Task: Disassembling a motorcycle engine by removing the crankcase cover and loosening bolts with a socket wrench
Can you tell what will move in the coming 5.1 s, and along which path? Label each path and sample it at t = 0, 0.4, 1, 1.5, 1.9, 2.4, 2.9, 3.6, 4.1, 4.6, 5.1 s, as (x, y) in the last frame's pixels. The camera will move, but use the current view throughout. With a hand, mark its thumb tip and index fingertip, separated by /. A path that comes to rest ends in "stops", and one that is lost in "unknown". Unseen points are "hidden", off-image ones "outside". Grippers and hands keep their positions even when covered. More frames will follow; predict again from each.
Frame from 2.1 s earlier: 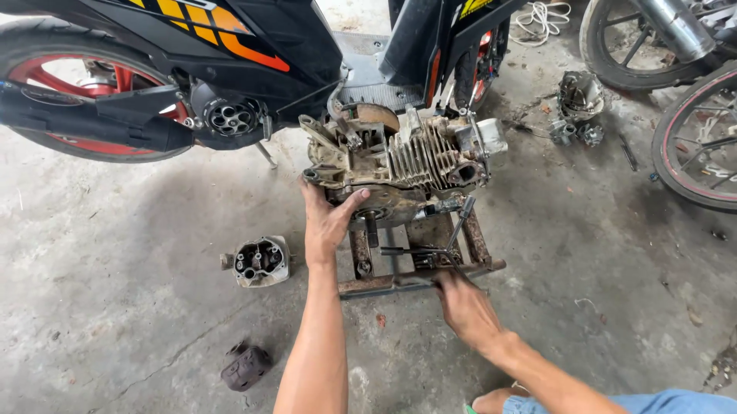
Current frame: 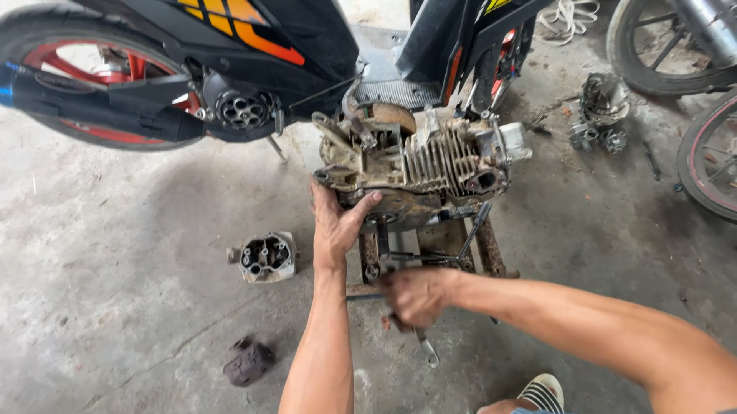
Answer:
silver double-ended ring wrench: (412, 316) (421, 290) (417, 257) (409, 298) (413, 246) (405, 292) (409, 267) (406, 288) (419, 296) (393, 305) (361, 307)
left hand: (385, 193)/(343, 165) (389, 192)/(335, 158) (376, 191)/(348, 159) (378, 185)/(338, 152) (380, 193)/(349, 161) (368, 211)/(349, 191) (368, 209)/(350, 196) (366, 206)/(344, 205) (367, 192)/(313, 126) (409, 218)/(417, 136) (403, 217)/(411, 131)
right hand: (405, 306)/(417, 300) (408, 297)/(418, 287) (391, 269)/(414, 275) (386, 291)/(398, 292) (391, 247)/(404, 254) (381, 282)/(395, 285) (377, 273)/(387, 277) (383, 262)/(391, 277) (393, 287)/(408, 290) (377, 306)/(404, 298) (361, 357)/(361, 318)

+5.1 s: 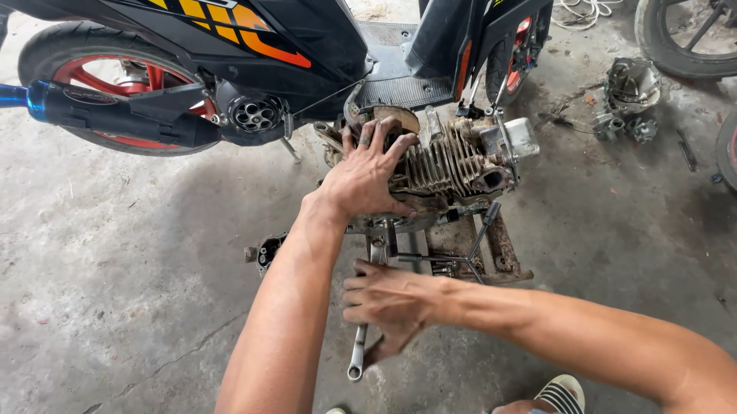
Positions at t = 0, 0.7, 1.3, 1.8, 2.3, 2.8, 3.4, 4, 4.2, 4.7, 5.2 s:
silver double-ended ring wrench: (366, 310) (376, 315) (377, 301) (385, 283) (395, 328) (429, 293) (435, 276) (503, 227) (501, 201) (507, 200) (507, 200)
black Y-shaped socket wrench: (468, 259) (468, 259) (468, 259) (468, 259) (468, 259) (468, 259) (468, 259) (468, 259) (468, 259) (479, 257) (496, 265)
right hand: (365, 360)/(367, 322) (378, 329)/(390, 330) (364, 317)/(390, 311) (380, 312)/(392, 307) (379, 337)/(395, 334) (436, 304)/(417, 287) (433, 278)/(430, 270) (506, 240)/(504, 237) (492, 207)/(495, 199) (464, 251)/(468, 248) (474, 270)/(471, 257)

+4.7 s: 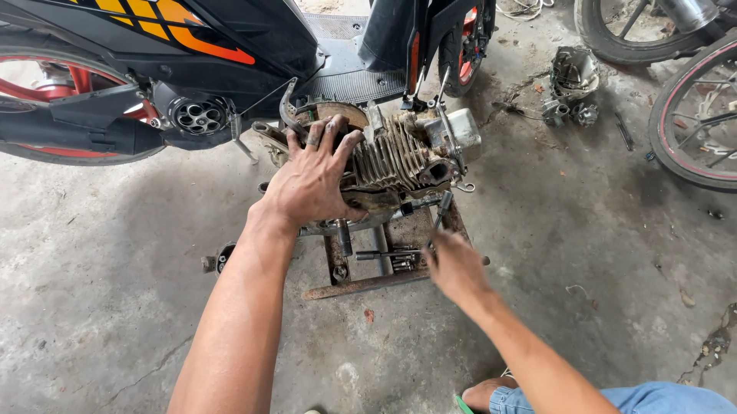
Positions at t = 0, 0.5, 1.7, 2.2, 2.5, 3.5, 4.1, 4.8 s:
black Y-shaped socket wrench: (427, 251) (445, 254) (414, 278) (369, 291) (367, 320) (388, 286) (393, 301) (368, 294)
left hand: (371, 218)/(354, 128) (368, 219)/(358, 130) (276, 189)/(260, 190) (295, 197)/(290, 194) (300, 195)/(292, 200) (298, 196)/(292, 206) (297, 194)/(289, 199) (300, 197)/(294, 198)
right hand: (426, 242)/(431, 238) (437, 259)/(434, 247) (399, 262)/(387, 242) (366, 284)/(361, 268) (366, 309)/(358, 301) (377, 286)/(369, 279) (386, 291)/(382, 290) (360, 282)/(356, 259)

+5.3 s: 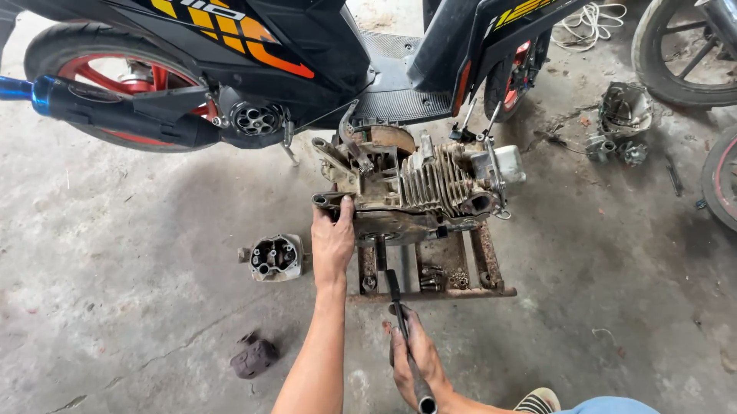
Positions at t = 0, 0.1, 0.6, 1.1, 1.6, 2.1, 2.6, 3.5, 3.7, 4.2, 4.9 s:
black Y-shaped socket wrench: (405, 338) (413, 341) (411, 335) (412, 327) (426, 331) (419, 315) (395, 307) (402, 302) (404, 304) (398, 292) (399, 351)
right hand: (398, 331)/(390, 315) (400, 332)/(393, 310) (400, 320)/(392, 311) (401, 309)/(395, 297) (417, 322)/(414, 309) (410, 301)/(406, 295) (388, 301)/(382, 291) (391, 294)/(387, 276) (392, 294)/(388, 272) (385, 282)/(379, 262) (392, 351)/(389, 331)

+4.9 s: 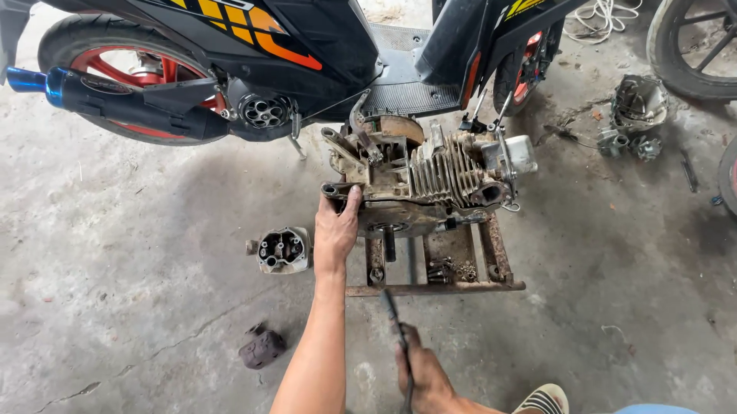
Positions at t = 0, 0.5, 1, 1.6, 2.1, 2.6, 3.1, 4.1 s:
black Y-shaped socket wrench: (405, 350) (417, 337) (418, 306) (416, 327) (377, 338) (374, 305) (387, 318) (432, 311)
left hand: (355, 194)/(348, 195) (357, 194)/(347, 193) (357, 195)/(347, 192) (354, 191)/(346, 190) (359, 192)/(350, 190) (358, 191)/(347, 186) (357, 192)/(346, 187) (372, 212)/(331, 193)
right hand: (399, 349)/(396, 329) (402, 311)/(402, 292) (405, 290)/(402, 274) (399, 305)/(393, 290) (364, 304)/(358, 296) (367, 283)/(358, 277) (374, 291)/(364, 304) (416, 288)/(403, 279)

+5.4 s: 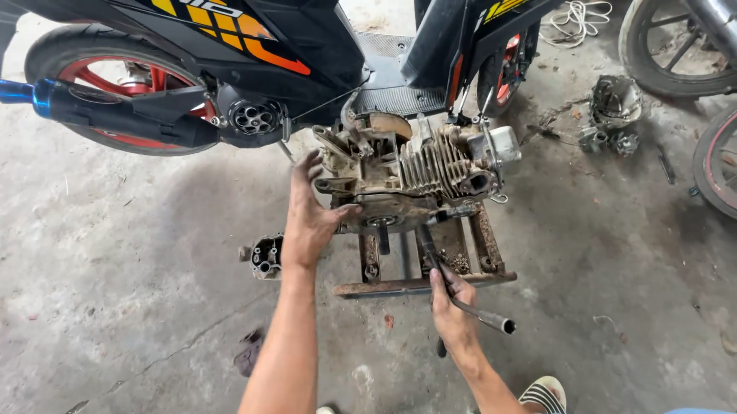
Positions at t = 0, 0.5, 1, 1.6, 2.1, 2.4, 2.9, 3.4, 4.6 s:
black Y-shaped socket wrench: (447, 294) (431, 284) (443, 294) (439, 283) (439, 304) (422, 292) (430, 297) (425, 274) (367, 300)
left hand: (363, 209)/(325, 152) (367, 221)/(365, 177) (374, 211)/(368, 182) (378, 208)/(371, 171) (363, 207)/(337, 171) (369, 198)/(335, 165) (365, 201)/(337, 174) stops
right hand: (433, 273)/(426, 263) (415, 268)/(411, 272) (430, 270)/(417, 264) (420, 268)/(418, 258) (430, 293)/(431, 288) (415, 274)/(410, 275) (423, 279)/(410, 285) (416, 261)/(410, 268) (361, 282)/(363, 273)

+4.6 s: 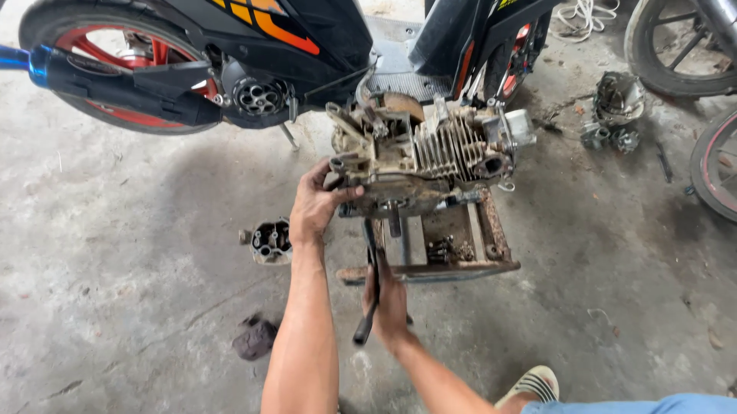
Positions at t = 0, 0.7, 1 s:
black Y-shaped socket wrench: (375, 287) (380, 277) (388, 307)
right hand: (371, 269)/(371, 261) (366, 271)/(362, 267) (383, 291)/(377, 291)

